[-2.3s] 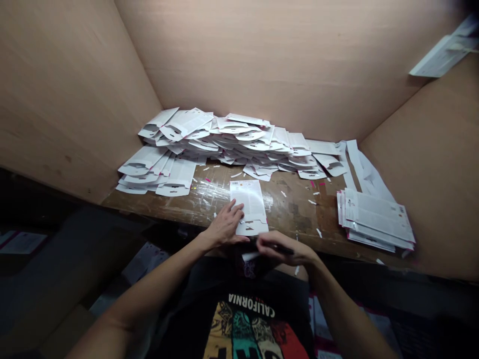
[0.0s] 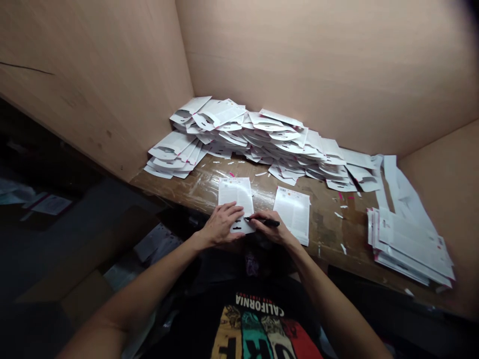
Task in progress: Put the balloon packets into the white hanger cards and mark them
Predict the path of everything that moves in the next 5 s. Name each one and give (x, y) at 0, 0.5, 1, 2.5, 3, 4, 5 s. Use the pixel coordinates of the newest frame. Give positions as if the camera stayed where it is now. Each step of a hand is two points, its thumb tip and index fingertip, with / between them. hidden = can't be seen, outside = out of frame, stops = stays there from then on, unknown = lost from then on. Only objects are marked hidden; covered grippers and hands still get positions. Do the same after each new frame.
black pen: (266, 221) (254, 218) (263, 225) (269, 220) (300, 231) (296, 233) (299, 229)
white hanger card: (236, 202) (237, 203) (238, 204) (246, 204) (292, 212) (314, 213) (314, 213)
white hanger card: (170, 146) (170, 146) (170, 146) (170, 146) (172, 154) (259, 208) (259, 210)
left hand: (244, 236)/(247, 215) (245, 237)/(245, 204) (242, 240)/(244, 205) (243, 233)/(255, 224) (183, 154)/(170, 141) (265, 231)/(268, 209) (266, 232)/(267, 209)
right hand: (252, 221)/(249, 221) (248, 214)/(249, 215) (254, 223)/(252, 223) (262, 215)/(264, 215) (287, 225)/(294, 218) (281, 227)/(280, 230) (286, 221)/(278, 223)

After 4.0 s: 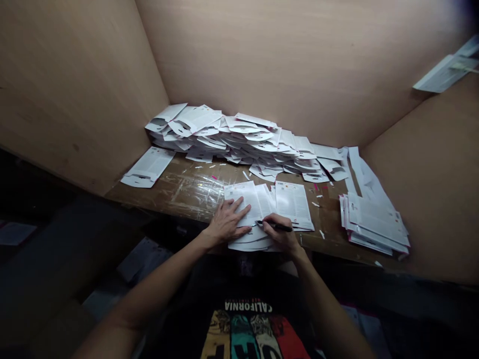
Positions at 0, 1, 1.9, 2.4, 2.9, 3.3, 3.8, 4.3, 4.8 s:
black pen: (277, 226) (279, 222) (272, 263) (255, 240) (245, 244) (233, 241) (241, 221) (324, 209) (259, 221)
white hanger card: (242, 207) (242, 210) (240, 212) (238, 210) (232, 208) (223, 211) (219, 209) (293, 199) (290, 204)
white hanger card: hidden hidden hidden hidden hidden hidden hidden (246, 204) (227, 208)
right hand: (263, 222)/(263, 225) (267, 216)/(260, 219) (261, 262)/(261, 263) (253, 241)/(252, 231) (243, 246)/(241, 232) (233, 243)/(234, 239) (235, 223)/(238, 214) (319, 204)/(320, 204) (246, 219)/(245, 222)

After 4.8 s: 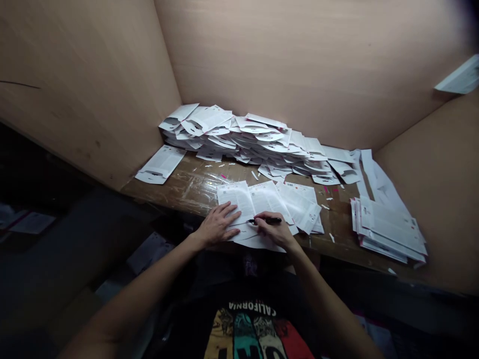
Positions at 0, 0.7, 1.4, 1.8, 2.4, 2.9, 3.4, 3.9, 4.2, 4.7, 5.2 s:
black pen: (268, 220) (269, 218) (250, 210) (250, 227) (256, 215) (345, 209) (264, 217) (265, 219) (260, 220) (245, 213) (250, 209)
white hanger card: (236, 206) (236, 207) (235, 209) (236, 211) (232, 200) (312, 190) (300, 201) stops
white hanger card: hidden hidden hidden hidden hidden (260, 206) (234, 207) stops
left hand: (238, 231)/(241, 214) (239, 232)/(241, 214) (239, 244)/(239, 215) (232, 240)/(231, 226) (230, 223)/(239, 215) (263, 228)/(264, 206) (235, 228)/(237, 210) (236, 228)/(238, 211) (235, 229)/(237, 211) (235, 234)/(237, 211) (237, 243)/(234, 218)
right hand: (256, 218)/(255, 221) (258, 217)/(252, 214) (252, 213)/(249, 215) (245, 241)/(245, 230) (248, 212)/(251, 212) (335, 204)/(337, 201) (254, 218)/(250, 219) (255, 220)/(251, 221) (254, 221)/(247, 216) (246, 218)/(243, 219) (251, 214)/(245, 214)

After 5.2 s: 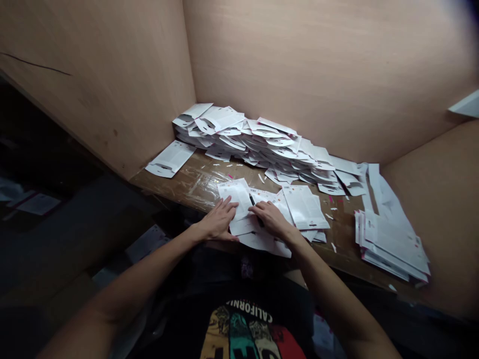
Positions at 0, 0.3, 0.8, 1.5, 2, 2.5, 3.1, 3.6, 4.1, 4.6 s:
black pen: (256, 210) (271, 214) (252, 214) (328, 216) (338, 207) (361, 239) (357, 231) (430, 233) (427, 234) (431, 247)
white hanger card: (239, 206) (240, 208) (236, 204) (301, 203) (310, 202) (328, 216) (334, 206) (395, 223) (392, 225) (397, 231)
left hand: (240, 242)/(239, 218) (240, 240)/(239, 214) (233, 224)/(236, 220) (294, 229)/(297, 208) (289, 228)/(295, 202) (320, 217)/(316, 199) (324, 215)/(323, 203) (386, 232)/(370, 209) (382, 228)/(370, 214) (391, 263)/(387, 237)
right hand: (256, 215)/(251, 215) (256, 219)/(254, 220) (245, 220)/(246, 218) (318, 214)/(321, 211) (327, 203)/(336, 205) (345, 228)/(359, 232) (344, 222)/(355, 221) (420, 237)/(421, 229) (415, 235)/(416, 230) (418, 248)/(420, 243)

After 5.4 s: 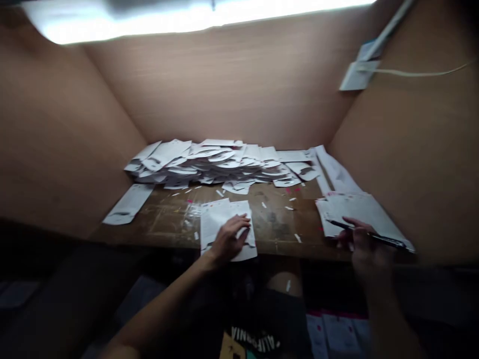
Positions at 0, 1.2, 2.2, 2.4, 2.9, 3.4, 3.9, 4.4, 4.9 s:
black pen: (370, 235) (240, 237) (238, 239) (239, 240) (237, 239) (232, 246) (248, 231) (254, 242) (255, 242)
white hanger card: (218, 227) (218, 229) (215, 228) (216, 228) (214, 234) (215, 232) (206, 226) (195, 223) (195, 223)
white hanger card: (244, 227) (236, 225) (236, 225) (236, 225) (236, 225) (236, 225) (231, 233) (232, 228) (234, 226)
left hand: (247, 233)/(252, 229) (215, 248)/(218, 238) (221, 241)/(221, 241) (221, 239)/(220, 239) (208, 273)/(209, 275) (214, 265)/(208, 255) (203, 254)/(207, 243) (240, 243)/(241, 244) (238, 243)/(239, 244)
right hand: (345, 228)/(337, 219) (229, 237)/(227, 233) (231, 238)/(227, 236) (231, 237)/(227, 235) (230, 238)/(226, 237) (224, 260)/(221, 244) (239, 230)/(238, 228) (247, 243)/(245, 237) (248, 243)/(245, 237)

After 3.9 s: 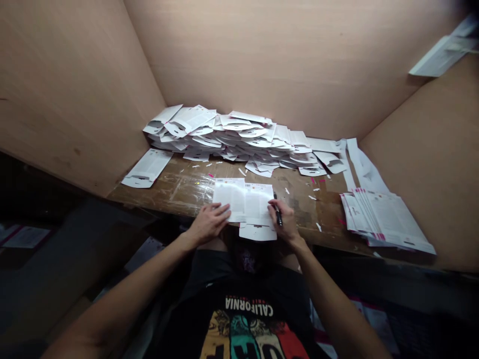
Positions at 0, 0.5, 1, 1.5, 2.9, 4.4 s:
black pen: (278, 211) (280, 222) (280, 222) (280, 222) (260, 227) (263, 217)
white hanger card: (229, 199) (219, 195) stops
white hanger card: (258, 210) (258, 206) (260, 204) (258, 205) (244, 205) (243, 201)
left hand: (228, 225)/(232, 216) (266, 221)/(266, 222) (263, 220)/(263, 222) (262, 219)/(261, 221) (240, 240)/(236, 224) (240, 223)/(246, 218)
right hand: (268, 209)/(267, 206) (273, 222)/(271, 216) (274, 222)/(271, 216) (273, 222)/(270, 216) (253, 232)/(249, 222) (254, 215)/(257, 212)

